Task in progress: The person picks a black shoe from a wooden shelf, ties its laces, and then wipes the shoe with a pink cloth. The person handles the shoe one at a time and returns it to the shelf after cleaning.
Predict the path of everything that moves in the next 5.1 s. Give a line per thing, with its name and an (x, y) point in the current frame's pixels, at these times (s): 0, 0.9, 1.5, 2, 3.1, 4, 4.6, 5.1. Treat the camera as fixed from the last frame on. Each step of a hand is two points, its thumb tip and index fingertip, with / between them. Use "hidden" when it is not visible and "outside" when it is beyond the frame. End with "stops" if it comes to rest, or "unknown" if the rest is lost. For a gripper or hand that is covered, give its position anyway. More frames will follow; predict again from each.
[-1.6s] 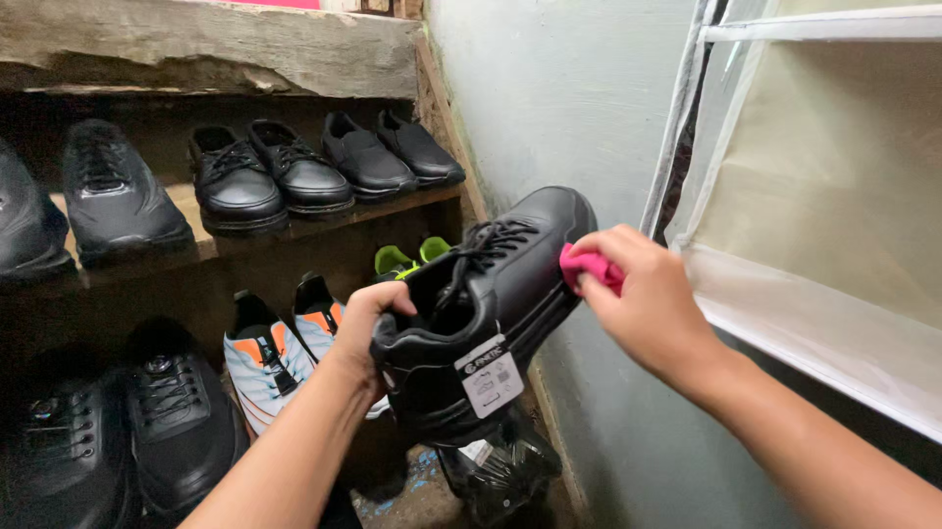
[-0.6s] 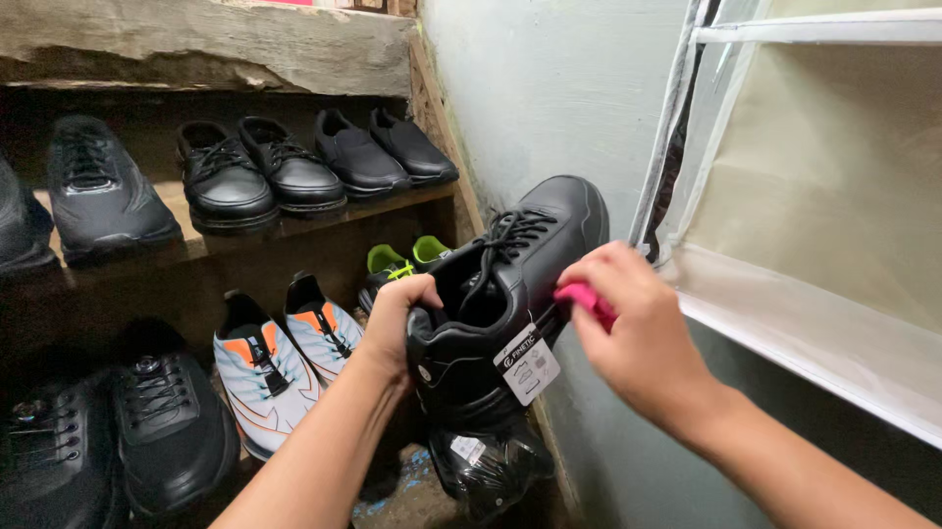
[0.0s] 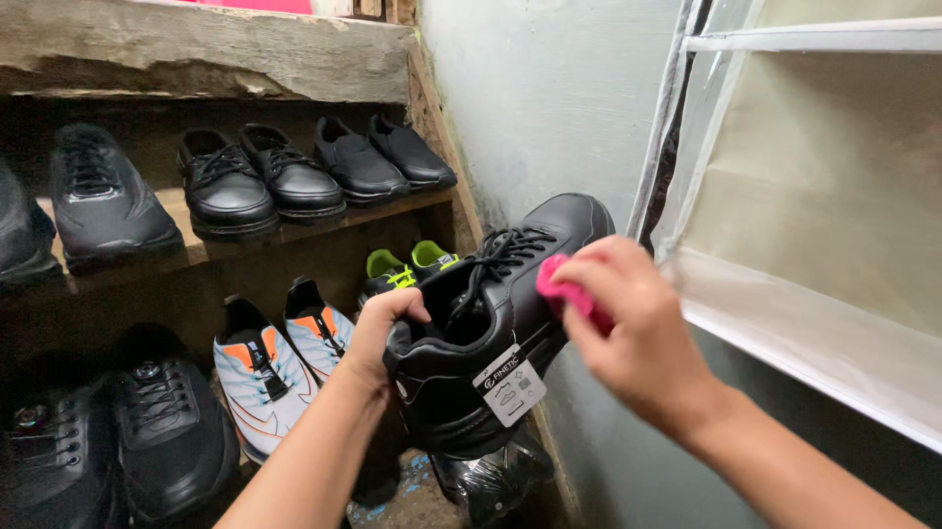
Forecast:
black lace-up sneaker with tag: (493, 316) (489, 302) (484, 329) (489, 343) (493, 339) (450, 332) (452, 316) (468, 315)
pink cloth: (564, 287) (602, 265) (594, 244) (599, 248) (618, 266) (513, 295) (503, 305) (578, 230)
left hand: (423, 307)/(462, 303) (414, 316)/(437, 319) (409, 340)/(457, 285) (410, 347)/(463, 300) (432, 345)/(433, 306) (387, 316)/(423, 312) (390, 299)/(425, 312) (402, 291)/(433, 297)
right hand: (570, 308)/(563, 286) (597, 287)/(594, 258) (596, 258)/(583, 235) (609, 270)/(584, 243) (616, 268)/(593, 247) (543, 327)/(508, 286) (540, 344)/(503, 299) (604, 250)/(572, 211)

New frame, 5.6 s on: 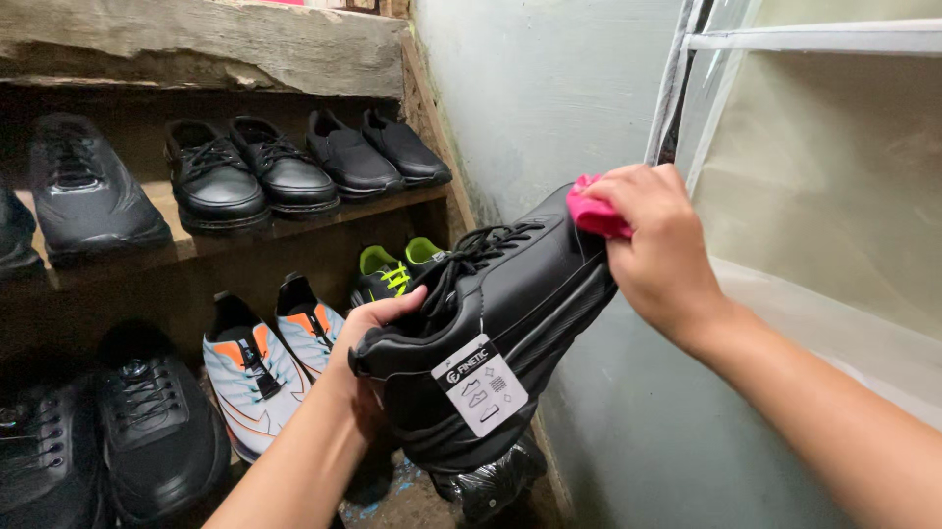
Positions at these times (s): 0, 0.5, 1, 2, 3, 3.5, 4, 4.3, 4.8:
black lace-up sneaker with tag: (486, 320) (485, 312) (484, 314) (461, 305) (448, 289) (461, 292) (468, 287) (498, 306) (527, 318)
pink cloth: (595, 210) (570, 231) (553, 251) (533, 302) (483, 299) (564, 258) (545, 357) (541, 376) (567, 377)
left hand: (424, 293)/(456, 300) (427, 272)/(464, 284) (434, 267)/(465, 278) (418, 276)/(446, 275) (426, 260)/(460, 249) (416, 248)/(445, 239) (422, 249)/(441, 258) (447, 261)/(407, 252) (512, 261)/(501, 258)
right hand: (608, 219)/(585, 187) (597, 243)/(553, 199) (579, 268)/(539, 218) (567, 311)/(536, 287) (523, 343)/(485, 283) (583, 272)/(569, 226) (550, 304)/(522, 324) (546, 283)/(523, 313) (569, 288)/(551, 323)

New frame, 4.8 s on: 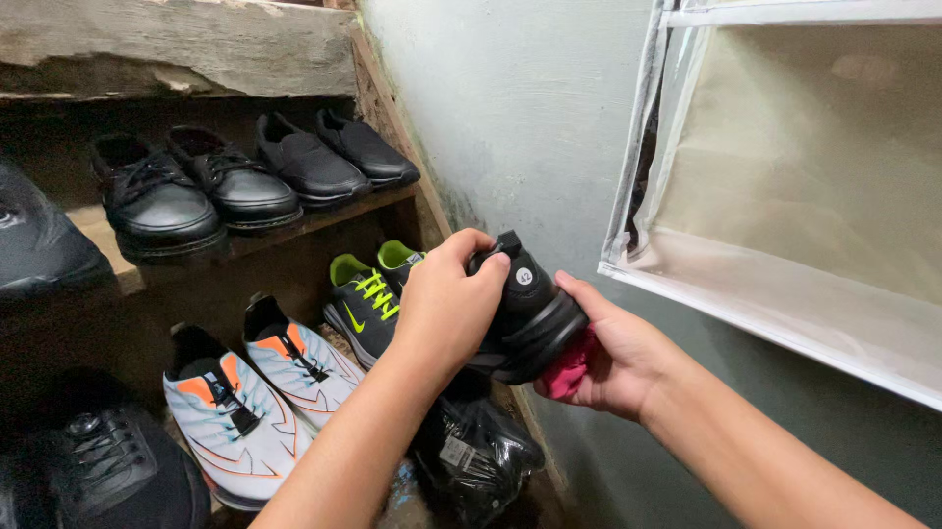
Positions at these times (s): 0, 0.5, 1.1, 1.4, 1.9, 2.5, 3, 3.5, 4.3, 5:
black lace-up sneaker with tag: (523, 312) (549, 329) (527, 371) (511, 367) (516, 350) (500, 362) (516, 358) (480, 355) (492, 363) (488, 330)
pink cloth: (568, 367) (624, 339) (532, 283) (515, 278) (530, 263) (504, 268) (555, 303) (579, 238) (586, 251) (546, 340)
left hand: (503, 254)/(489, 252) (544, 290)/(522, 292) (510, 301)/(494, 312) (500, 295)/(489, 308) (515, 285)/(505, 288) (501, 299)/(494, 299) (499, 306)/(489, 301) (466, 258)/(466, 273) (448, 224)/(457, 226) (439, 217)/(450, 225)
right hand: (561, 276)/(546, 314) (594, 274)/(597, 306) (569, 287)/(546, 271) (538, 282)/(528, 302) (542, 265)/(530, 296) (522, 291)/(508, 301) (543, 302)/(530, 313) (596, 245)/(552, 202) (617, 276)/(597, 238) (572, 350)/(554, 338)

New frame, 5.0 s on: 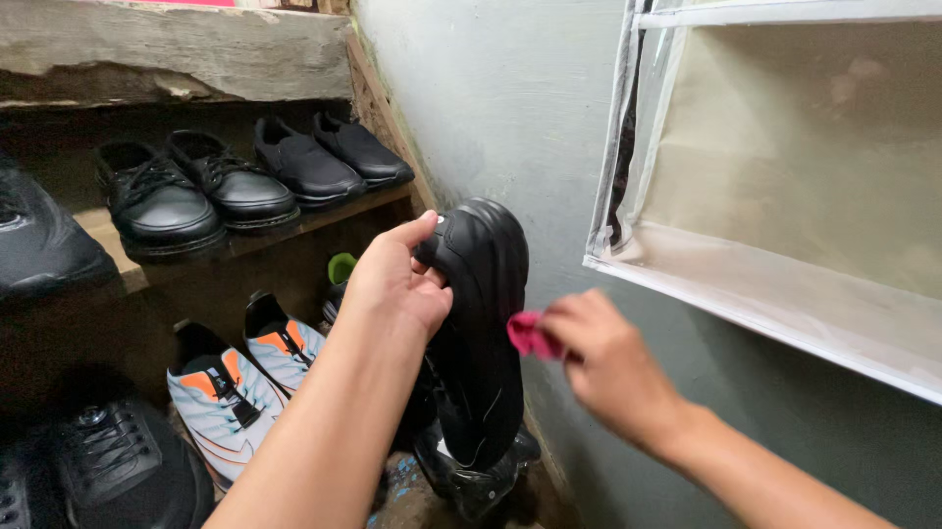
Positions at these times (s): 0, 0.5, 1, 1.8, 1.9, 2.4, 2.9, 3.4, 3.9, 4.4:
black lace-up sneaker with tag: (478, 326) (496, 345) (454, 305) (438, 326) (432, 348) (510, 395) (476, 404) (503, 405) (488, 401) (476, 406)
pink cloth: (533, 335) (518, 248) (559, 292) (568, 328) (569, 280) (530, 263) (514, 290) (509, 270) (509, 285) (506, 309)
left hand: (431, 218)/(442, 227) (452, 251)/(465, 249) (363, 247)/(386, 240) (396, 230)/(410, 245) (424, 247)/(430, 253) (537, 285)/(517, 285) (516, 300)/(512, 297) (507, 260)/(516, 282) (504, 265)/(513, 289) (509, 272)/(514, 286)
right hand: (557, 344)/(539, 332) (543, 281)/(530, 255) (570, 302)/(562, 272) (573, 318)/(566, 284) (577, 271)/(564, 241) (546, 245)/(532, 233) (519, 304)/(466, 215) (514, 301)/(488, 258) (525, 315)/(498, 270) (508, 326)/(470, 265)

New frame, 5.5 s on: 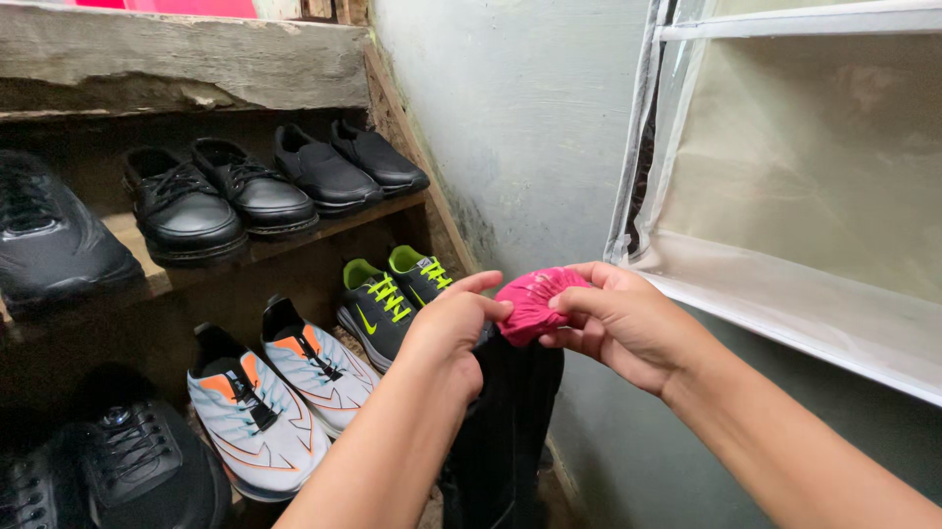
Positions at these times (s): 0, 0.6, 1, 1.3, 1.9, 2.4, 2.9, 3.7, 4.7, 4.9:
black lace-up sneaker with tag: (503, 416) (511, 417) (514, 415) (521, 410) (508, 409) (519, 377) (510, 380) (461, 328) (454, 325) (469, 356)
pink cloth: (537, 301) (526, 306) (521, 316) (548, 295) (523, 292) (575, 275) (577, 317) (550, 339) (550, 336) (515, 201)
left hand: (508, 301)/(501, 272) (530, 312)/(526, 320) (519, 289)/(529, 307) (530, 276)/(542, 295) (500, 290)/(511, 288) (503, 316)/(490, 280) (453, 269)/(442, 241) (425, 221)/(399, 212) (400, 225)/(395, 224) (456, 273)/(424, 255)
right hand: (557, 297)/(551, 281) (542, 305)/(527, 257) (543, 320)/(508, 284) (575, 290)/(541, 268) (542, 310)/(517, 261) (574, 286)/(559, 260) (577, 328)/(563, 294) (555, 360)/(533, 332) (549, 345)/(538, 329) (525, 215)/(503, 197)

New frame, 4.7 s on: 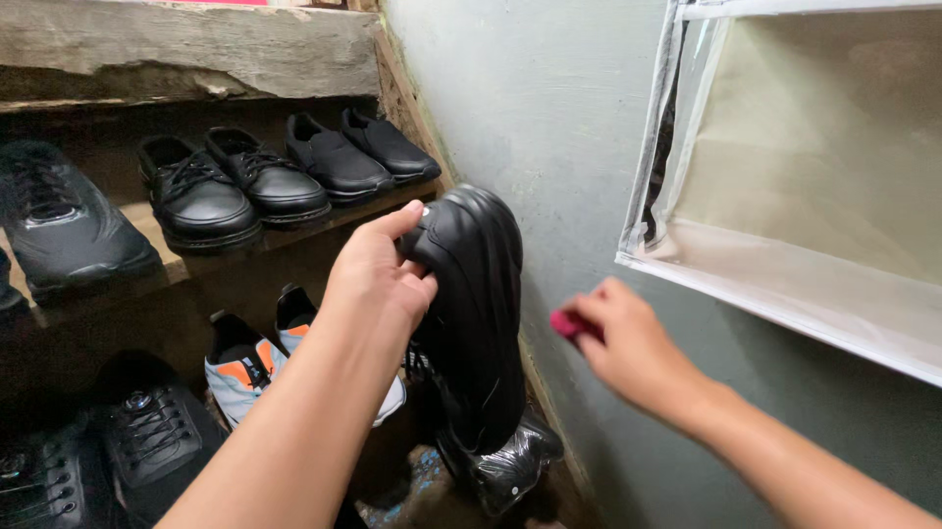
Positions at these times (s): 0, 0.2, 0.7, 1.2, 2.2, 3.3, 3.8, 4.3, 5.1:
black lace-up sneaker with tag: (471, 312) (486, 343) (506, 353) (473, 291) (480, 265) (474, 334) (503, 345) (514, 368) (467, 297)
pink cloth: (568, 323) (537, 185) (529, 266) (573, 296) (581, 332) (552, 329) (573, 298) (506, 259) (532, 281)
left hand: (419, 211)/(413, 211) (474, 260)/(441, 242) (453, 239)/(459, 241) (387, 208)/(402, 201) (389, 183)/(410, 171) (472, 229)/(462, 221) (484, 265)/(500, 183) (484, 282)/(483, 230) (441, 298)/(396, 244)
right hand: (568, 332)/(556, 316) (546, 200)/(524, 182) (545, 298)/(526, 265) (582, 316)/(564, 292) (590, 347)/(575, 324) (557, 326)/(534, 304) (571, 286)/(552, 275) (520, 266)/(495, 248) (558, 300)/(538, 268)

